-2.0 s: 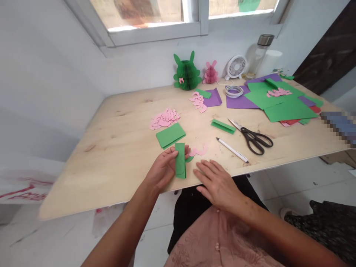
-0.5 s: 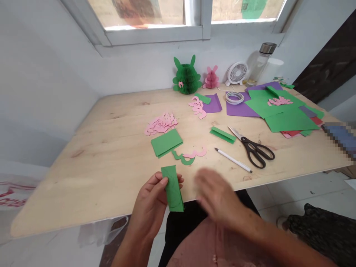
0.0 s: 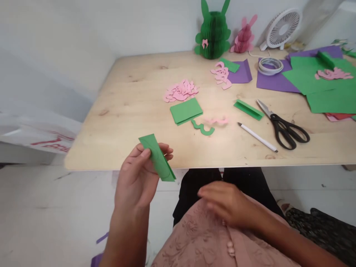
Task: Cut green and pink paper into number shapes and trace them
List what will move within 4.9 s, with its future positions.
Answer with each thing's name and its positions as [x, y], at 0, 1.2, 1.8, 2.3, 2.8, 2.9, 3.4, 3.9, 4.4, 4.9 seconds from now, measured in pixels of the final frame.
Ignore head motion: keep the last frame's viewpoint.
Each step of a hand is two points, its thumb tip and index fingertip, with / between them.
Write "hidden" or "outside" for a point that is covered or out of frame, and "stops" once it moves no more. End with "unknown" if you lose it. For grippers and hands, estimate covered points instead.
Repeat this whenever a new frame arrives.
green paper strip with traced outline: [157, 157] [223, 138] [227, 137] [214, 136] [199, 130] [202, 133] [211, 138] [235, 147] [228, 147] [205, 139]
white pen: [258, 137] [258, 137] [258, 137] [258, 137] [258, 137] [258, 137] [258, 137] [258, 137] [258, 137] [252, 129]
left hand: [155, 147]/[157, 149] [226, 127]/[217, 131] [228, 126]/[224, 130] [212, 126]/[206, 131] [196, 120]/[189, 125] [200, 122]/[193, 127] [209, 126]/[202, 131] [236, 133]/[227, 139] [226, 135]/[218, 140] [201, 128]/[194, 133]
right hand: [206, 205]/[196, 199] [287, 160]/[281, 148] [229, 123]/[232, 131] [269, 122]/[264, 121] [292, 114]/[289, 107] [287, 113]/[284, 107] [274, 127]/[270, 125] [286, 122]/[276, 113] [281, 112]/[272, 106] [255, 136]/[258, 137]

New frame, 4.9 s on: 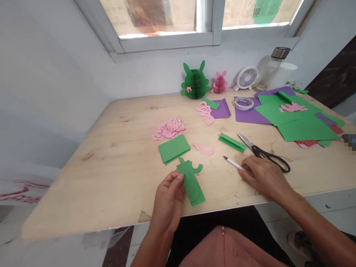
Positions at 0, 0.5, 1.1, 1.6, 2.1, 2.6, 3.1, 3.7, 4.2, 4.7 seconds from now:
green paper strip with traced outline: [191, 184] [189, 171] [162, 166] [159, 173] [198, 186] [208, 192] [209, 190] [212, 186] [211, 184] [212, 183]
white pen: [237, 165] [229, 155] [236, 161] stops
left hand: [186, 174]/[181, 177] [182, 163]/[178, 166] [156, 160]/[154, 163] [152, 167]/[151, 171] [194, 175]/[190, 182] [207, 180]/[203, 188] [207, 176]/[203, 182] [210, 174]/[206, 179] stops
right hand: [242, 169]/[245, 169] [233, 157]/[233, 156] [187, 146]/[183, 140] [190, 138]/[184, 130] [194, 171]/[194, 172] [205, 176]/[208, 180] [206, 173]/[212, 181] [210, 170]/[216, 177] [211, 168]/[217, 176] [213, 167]/[214, 174]

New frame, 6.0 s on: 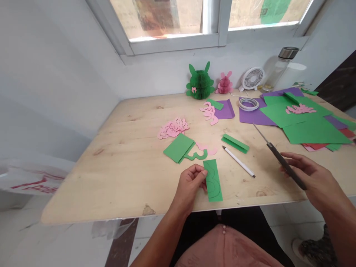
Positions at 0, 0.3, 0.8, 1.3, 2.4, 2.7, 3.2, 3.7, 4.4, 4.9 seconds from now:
green paper strip with traced outline: [212, 180] [213, 181] [207, 171] [209, 161] [209, 178] stops
black-handled scissors: [280, 158] [281, 165] [271, 153] [267, 152] [270, 153] stops
white pen: [239, 161] [239, 161] [239, 161] [239, 161] [235, 157] [231, 162] [228, 162] stops
left hand: [209, 171]/[206, 175] [210, 171]/[205, 175] [205, 163]/[201, 167] [208, 155]/[206, 158] [202, 163]/[205, 161] [187, 158]/[192, 156] [191, 149]/[195, 148] [195, 146]/[197, 146] [195, 147]/[196, 147] [202, 147]/[205, 144]
right hand: [283, 164]/[280, 155] [283, 173]/[280, 161] [277, 162]/[277, 151] [274, 160]/[273, 152] [238, 164]/[240, 165] [235, 168]/[236, 170] stops

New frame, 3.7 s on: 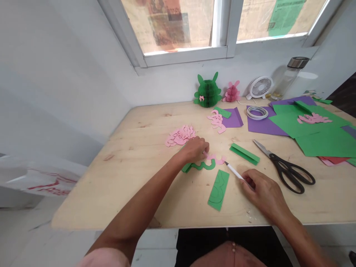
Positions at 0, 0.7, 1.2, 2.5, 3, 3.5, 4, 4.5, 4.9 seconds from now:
white pen: [238, 174] [238, 174] [237, 173] [225, 166] [226, 166] [220, 154] stops
pink number 3 cutout: [215, 159] [215, 156] [216, 156] [225, 161] [256, 151] [250, 159] [247, 155] [243, 155] [243, 156]
left hand: [203, 155]/[205, 155] [203, 156]/[204, 156] [211, 156]/[213, 154] [222, 162]/[216, 160] [234, 177]/[237, 171] [242, 171]/[241, 164] [241, 173]/[244, 166] [240, 174]/[243, 168] [240, 174]/[245, 166]
right hand: [242, 180]/[244, 184] [243, 180]/[244, 184] [243, 180]/[244, 183] [230, 168]/[228, 172] [255, 154]/[256, 161] [252, 161]/[252, 167] [250, 159]/[250, 163] [245, 158]/[248, 163] [244, 158]/[248, 163]

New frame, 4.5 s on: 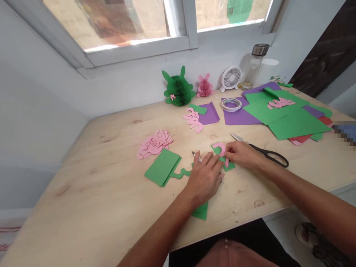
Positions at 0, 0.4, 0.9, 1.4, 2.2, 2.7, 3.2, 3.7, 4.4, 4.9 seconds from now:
pink number 3 cutout: [223, 152] [223, 153] [222, 154] [220, 150] [223, 155] [222, 154] [218, 149] stops
left hand: [222, 174]/[225, 166] [222, 174]/[226, 163] [223, 173]/[226, 164] [223, 173]/[225, 162] [223, 174]/[227, 164] [224, 174]/[227, 164] [224, 174]/[226, 165] [223, 171]/[222, 163] [222, 170]/[221, 163] [224, 169]/[221, 159]
right hand: [225, 154]/[229, 159] [225, 154]/[229, 159] [230, 158]/[223, 155] [228, 161]/[220, 156] [229, 146]/[224, 143] [225, 156]/[217, 149] [225, 155]/[217, 151] stops

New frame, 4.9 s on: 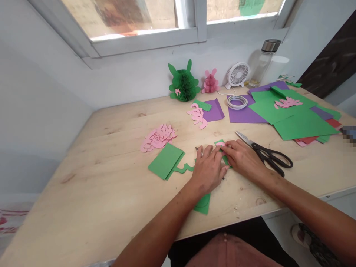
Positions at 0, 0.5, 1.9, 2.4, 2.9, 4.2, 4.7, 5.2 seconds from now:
pink number 3 cutout: [220, 146] [220, 146] [225, 152] [226, 152] [225, 152] [225, 152] [225, 152] [235, 160]
narrow folded green paper strip: [223, 153] [223, 153] [224, 154] [225, 155] [225, 154] [227, 154] [226, 154] [235, 160]
right hand: [227, 153]/[219, 151] [228, 153]/[220, 150] [234, 159]/[225, 155] [234, 159]/[225, 156] [234, 159]/[225, 156] [223, 147]/[227, 148] [223, 147]/[229, 149] [237, 150]/[240, 157]

